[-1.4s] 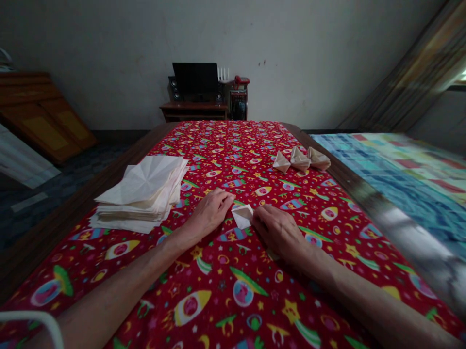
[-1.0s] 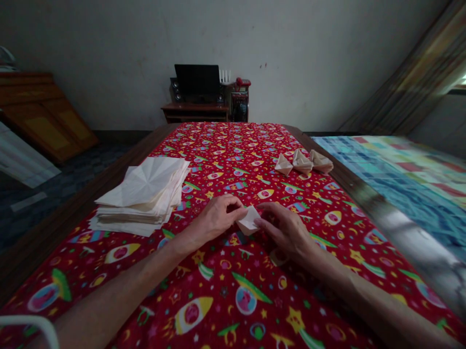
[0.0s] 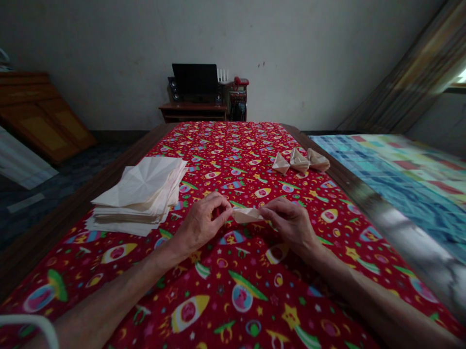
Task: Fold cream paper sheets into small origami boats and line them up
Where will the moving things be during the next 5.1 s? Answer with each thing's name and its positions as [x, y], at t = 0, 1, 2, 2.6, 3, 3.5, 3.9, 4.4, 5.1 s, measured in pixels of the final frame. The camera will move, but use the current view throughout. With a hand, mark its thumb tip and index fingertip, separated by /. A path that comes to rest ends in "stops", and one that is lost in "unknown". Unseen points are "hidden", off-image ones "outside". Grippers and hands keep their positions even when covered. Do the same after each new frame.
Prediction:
cream origami paper boat: [247, 215] [250, 217] [244, 218] [247, 218] [246, 218] [242, 209] [245, 224] [248, 230] [253, 229]
left hand: [232, 208]/[229, 213] [241, 237]/[256, 220] [221, 230]/[231, 219] [230, 214]/[230, 212] [234, 216]/[238, 213] [237, 208]/[236, 204] [239, 217]/[244, 214] [237, 226]/[247, 213] [244, 214]/[249, 204]
right hand: [263, 208]/[262, 214] [267, 210]/[268, 215] [267, 234]/[255, 225] [271, 219]/[269, 221] [264, 221]/[263, 226] [261, 224]/[262, 228] [259, 217]/[261, 227] [259, 226]/[264, 239] [259, 225]/[262, 238]

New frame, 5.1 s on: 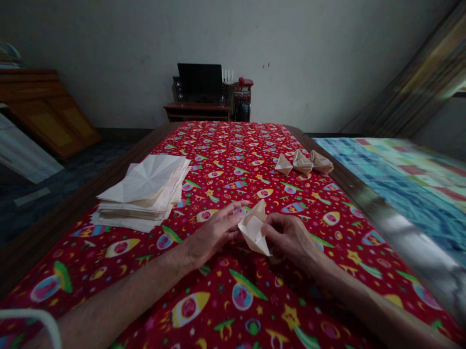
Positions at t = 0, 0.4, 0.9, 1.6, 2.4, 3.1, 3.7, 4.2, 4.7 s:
cream origami paper boat: [255, 229] [254, 239] [251, 236] [288, 160] [287, 160] stops
left hand: [246, 213]/[251, 204] [249, 213]/[249, 202] [245, 213]/[245, 199] [244, 218]/[245, 200] [241, 222]/[250, 216] [280, 177]/[286, 171] [288, 172]/[293, 172] stops
right hand: [260, 225]/[264, 238] [264, 233]/[258, 220] [262, 234]/[251, 232] [294, 164]/[290, 162] [294, 153]/[293, 157] [294, 151]/[293, 157] [295, 158]/[294, 164] [293, 159]/[293, 167] [293, 164]/[288, 169]

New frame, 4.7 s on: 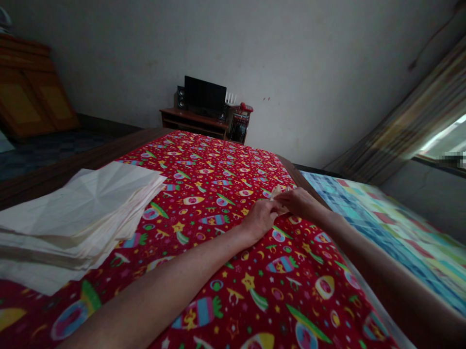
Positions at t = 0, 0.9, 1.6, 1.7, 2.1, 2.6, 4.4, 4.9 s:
left hand: [276, 213]/[282, 211] [267, 207]/[274, 205] [266, 207]/[273, 203] [266, 207]/[274, 203] [266, 207]/[274, 204] [258, 206]/[268, 203] unknown
right hand: [284, 202]/[277, 207] [284, 199]/[283, 206] [281, 199]/[280, 207] [281, 199]/[280, 207] [284, 198]/[282, 206] [296, 207]/[297, 217] [238, 289]/[249, 301] [239, 289]/[250, 301]

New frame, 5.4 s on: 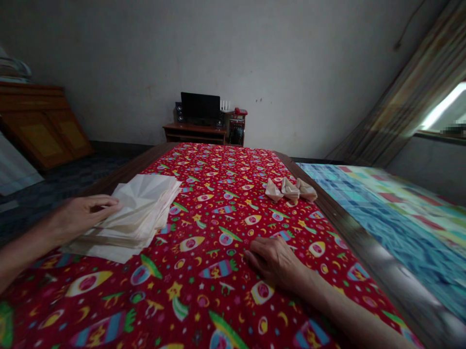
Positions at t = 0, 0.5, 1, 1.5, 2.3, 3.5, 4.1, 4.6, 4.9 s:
creased cream paper sheet: hidden [221, 211] [236, 228] [235, 237] [238, 239] [234, 235] stops
right hand: [248, 253]/[258, 262] [251, 250]/[250, 243] [259, 250]/[245, 249] [264, 258]/[252, 254] [258, 250]/[256, 259] [256, 240]/[266, 252] [257, 240]/[267, 252] [256, 239]/[266, 253] [257, 239]/[260, 239]

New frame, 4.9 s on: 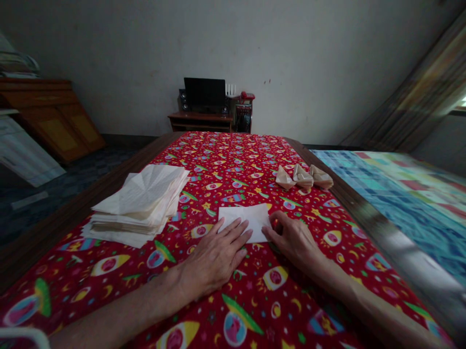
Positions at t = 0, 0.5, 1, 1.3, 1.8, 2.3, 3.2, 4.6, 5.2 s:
left hand: [245, 252]/[254, 235] [245, 254]/[253, 235] [225, 260]/[237, 239] [219, 262]/[230, 242] [253, 238]/[253, 216] [233, 234]/[233, 211] [220, 220]/[227, 213] [230, 224]/[230, 213] [240, 266]/[251, 235]
right hand: [268, 227]/[271, 228] [252, 280]/[246, 239] [268, 274]/[259, 243] [275, 269]/[265, 243] [253, 239]/[250, 224] [262, 234]/[260, 213] [247, 245]/[236, 234] [261, 209]/[254, 219] [257, 221]/[264, 233]

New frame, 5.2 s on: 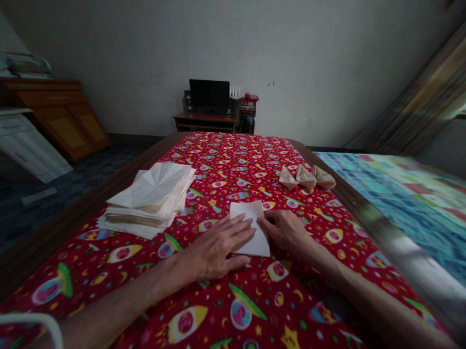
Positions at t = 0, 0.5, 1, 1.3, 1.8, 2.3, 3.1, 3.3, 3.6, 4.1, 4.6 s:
left hand: [246, 258]/[255, 230] [245, 256]/[253, 224] [242, 244]/[247, 221] [237, 233]/[238, 235] [234, 220]/[234, 209] [237, 221]/[241, 217] [248, 240]/[258, 229] [248, 241]/[257, 229] [249, 244]/[259, 232] [248, 246]/[257, 231] [236, 247]/[247, 231]
right hand: [261, 218]/[268, 229] [278, 242]/[257, 231] [272, 232]/[261, 234] [273, 237]/[262, 238] [267, 222]/[269, 230] [264, 224]/[270, 232] [265, 224]/[271, 233] [265, 224]/[270, 233] [267, 224]/[269, 224] [255, 271]/[251, 232] [264, 265]/[260, 234]

